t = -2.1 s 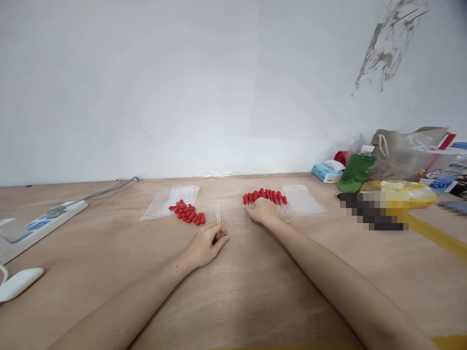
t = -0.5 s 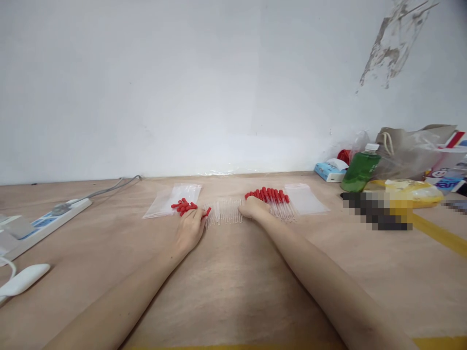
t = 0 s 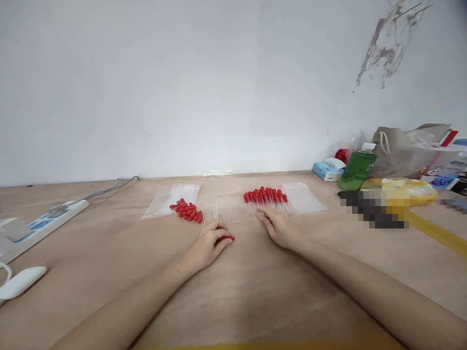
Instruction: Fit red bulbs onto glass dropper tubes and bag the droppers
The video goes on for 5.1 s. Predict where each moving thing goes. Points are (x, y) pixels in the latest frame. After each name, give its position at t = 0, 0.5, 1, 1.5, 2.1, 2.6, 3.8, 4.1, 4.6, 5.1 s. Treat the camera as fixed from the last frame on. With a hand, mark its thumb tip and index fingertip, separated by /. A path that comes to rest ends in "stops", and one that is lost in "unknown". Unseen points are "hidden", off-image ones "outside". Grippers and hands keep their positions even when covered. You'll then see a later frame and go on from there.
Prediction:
red rubber bulb: (229, 238) (227, 233) (231, 240) (229, 243) (235, 229) (256, 193) hidden hidden hidden hidden
glass dropper tube: (256, 210) (245, 234) (247, 238) (246, 242) (252, 234) (257, 206) hidden hidden hidden hidden
red rubber bulb: hidden hidden hidden hidden hidden hidden hidden (202, 216) (228, 235) (230, 231)
glass dropper tube: hidden hidden hidden hidden hidden hidden (247, 206) (259, 208) (252, 225) (248, 231)
left hand: (230, 238)/(234, 240) (231, 235)/(229, 234) (234, 242)/(237, 243) (237, 245)/(238, 248) (230, 238)/(230, 226) (230, 239)/(231, 240) (202, 219)/(202, 222) (204, 218)/(203, 219) (229, 241)/(227, 239) (231, 234)/(234, 226)
right hand: (262, 218)/(256, 213) (254, 236)/(248, 237) (254, 237)/(249, 241) (251, 241)/(252, 249) (253, 233)/(256, 241) (257, 199)/(256, 199) (250, 205)/(252, 211) (264, 213)/(265, 213) (257, 229)/(254, 228) (254, 234)/(252, 235)

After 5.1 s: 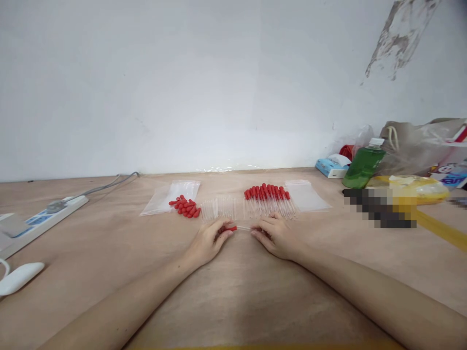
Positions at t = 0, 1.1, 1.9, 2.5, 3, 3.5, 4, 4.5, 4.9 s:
red rubber bulb: (230, 228) (232, 239) (249, 195) (241, 197) stops
glass dropper tube: (248, 228) (249, 238) (256, 209) (241, 211) stops
red rubber bulb: hidden hidden hidden hidden hidden hidden (198, 211) (206, 204) (231, 225)
left hand: (231, 231)/(234, 223) (237, 241)/(239, 242) (216, 224)/(215, 221) (201, 211)/(201, 209) (194, 212)/(194, 208) (193, 213)/(199, 211) (194, 211)/(197, 210) (204, 208)/(206, 202) (234, 230)/(235, 225)
right hand: (255, 232)/(252, 233) (250, 236)/(253, 242) (254, 203)/(256, 209) (245, 204)/(245, 199) (244, 205)/(246, 202) stops

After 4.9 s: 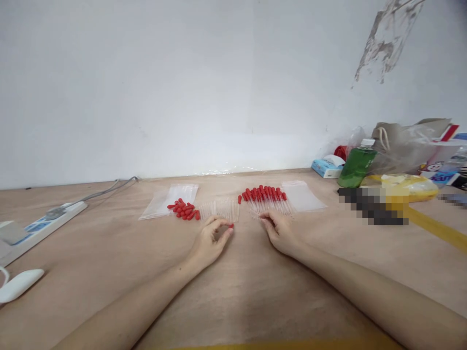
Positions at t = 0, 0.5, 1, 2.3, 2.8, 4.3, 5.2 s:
red rubber bulb: (230, 227) (217, 237) (202, 248) (233, 244) (231, 233) hidden hidden
glass dropper tube: (260, 216) (253, 224) (253, 226) (249, 241) (245, 241) hidden hidden
left hand: (232, 231)/(233, 227) (225, 243)/(230, 237) (205, 258)/(206, 246) (241, 244)/(241, 248) (233, 237)/(235, 230) (221, 231)/(221, 233) (197, 215)/(199, 214)
right hand: (262, 220)/(257, 220) (261, 228)/(257, 230) (260, 228)/(256, 230) (254, 239)/(254, 246) (249, 241)/(253, 250) (234, 207)/(236, 206) (267, 217)/(268, 219)

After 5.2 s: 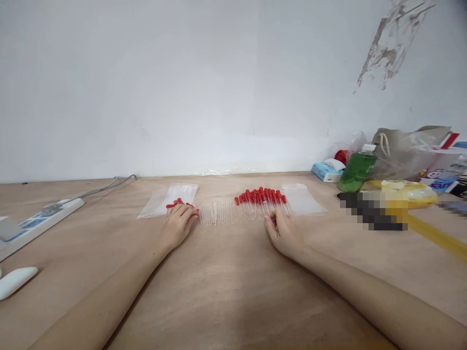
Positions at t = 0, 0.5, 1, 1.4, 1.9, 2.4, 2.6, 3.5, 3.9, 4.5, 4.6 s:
red rubber bulb: (196, 214) (227, 239) (230, 231) (229, 235) (229, 242) (229, 243) (236, 230) (237, 200) hidden hidden hidden
glass dropper tube: (264, 213) (252, 228) (247, 234) (246, 235) (246, 241) (246, 241) (252, 233) hidden hidden hidden hidden
left hand: (196, 215)/(198, 215) (228, 244)/(226, 242) (232, 233)/(237, 233) (234, 237)/(236, 237) (237, 243)/(238, 245) (238, 244)/(239, 244) (229, 237)/(229, 225) (224, 237)/(224, 240) (175, 200)/(177, 197) (174, 210)/(181, 205) (176, 210)/(183, 206)
right hand: (267, 220)/(268, 222) (260, 230)/(255, 230) (252, 237)/(248, 236) (252, 237)/(248, 237) (251, 240)/(251, 245) (249, 241)/(250, 249) (257, 234)/(253, 240) (238, 204)/(242, 208) (236, 210)/(240, 210) (239, 208)/(242, 213) (240, 206)/(244, 211)

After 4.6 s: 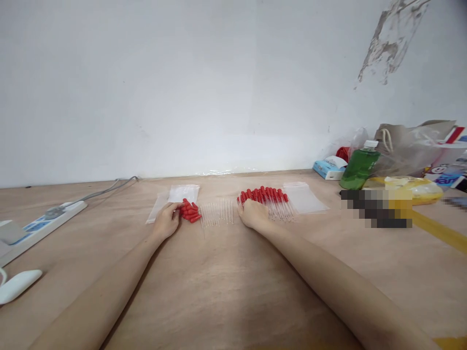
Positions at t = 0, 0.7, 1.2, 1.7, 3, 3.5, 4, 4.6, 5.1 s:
red rubber bulb: (179, 208) (181, 206) (182, 197) (228, 225) (230, 240) (230, 242) (241, 203) hidden hidden
glass dropper tube: (239, 204) (239, 200) (262, 211) (250, 224) (248, 238) (247, 240) (250, 216) hidden hidden
left hand: (178, 211)/(184, 206) (188, 205)/(189, 204) (182, 203)/(183, 195) (227, 229)/(233, 221) (236, 241)/(238, 242) (237, 244)/(239, 243) (227, 235)/(228, 222) (227, 236)/(230, 228) (228, 235)/(229, 237)
right hand: (241, 205)/(245, 210) (243, 205)/(241, 200) (268, 215)/(266, 214) (258, 228)/(254, 230) (254, 236)/(253, 241) (249, 239)/(253, 247) (249, 215)/(253, 224) (239, 205)/(247, 211) (236, 209)/(239, 211)

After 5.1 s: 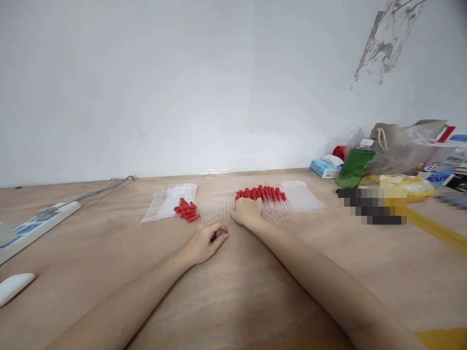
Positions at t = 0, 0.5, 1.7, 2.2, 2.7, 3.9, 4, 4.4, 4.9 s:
red rubber bulb: hidden hidden (227, 228) (227, 233) (230, 238) (251, 196) (255, 187) (250, 188) hidden
glass dropper tube: hidden hidden (246, 229) (246, 234) (248, 238) (260, 208) (261, 202) (254, 201) hidden
left hand: (226, 235)/(227, 236) (198, 216)/(200, 214) (229, 231)/(233, 227) (230, 235)/(234, 232) (234, 240)/(236, 240) (228, 237)/(228, 224) (228, 237)/(229, 232) (228, 237)/(229, 236) (200, 211)/(197, 209)
right hand: (235, 208)/(238, 211) (236, 206)/(238, 212) (263, 231)/(261, 234) (261, 235)/(255, 237) (257, 236)/(260, 244) (258, 211)/(263, 222) (259, 201)/(264, 212) (250, 201)/(259, 209) (236, 209)/(241, 211)

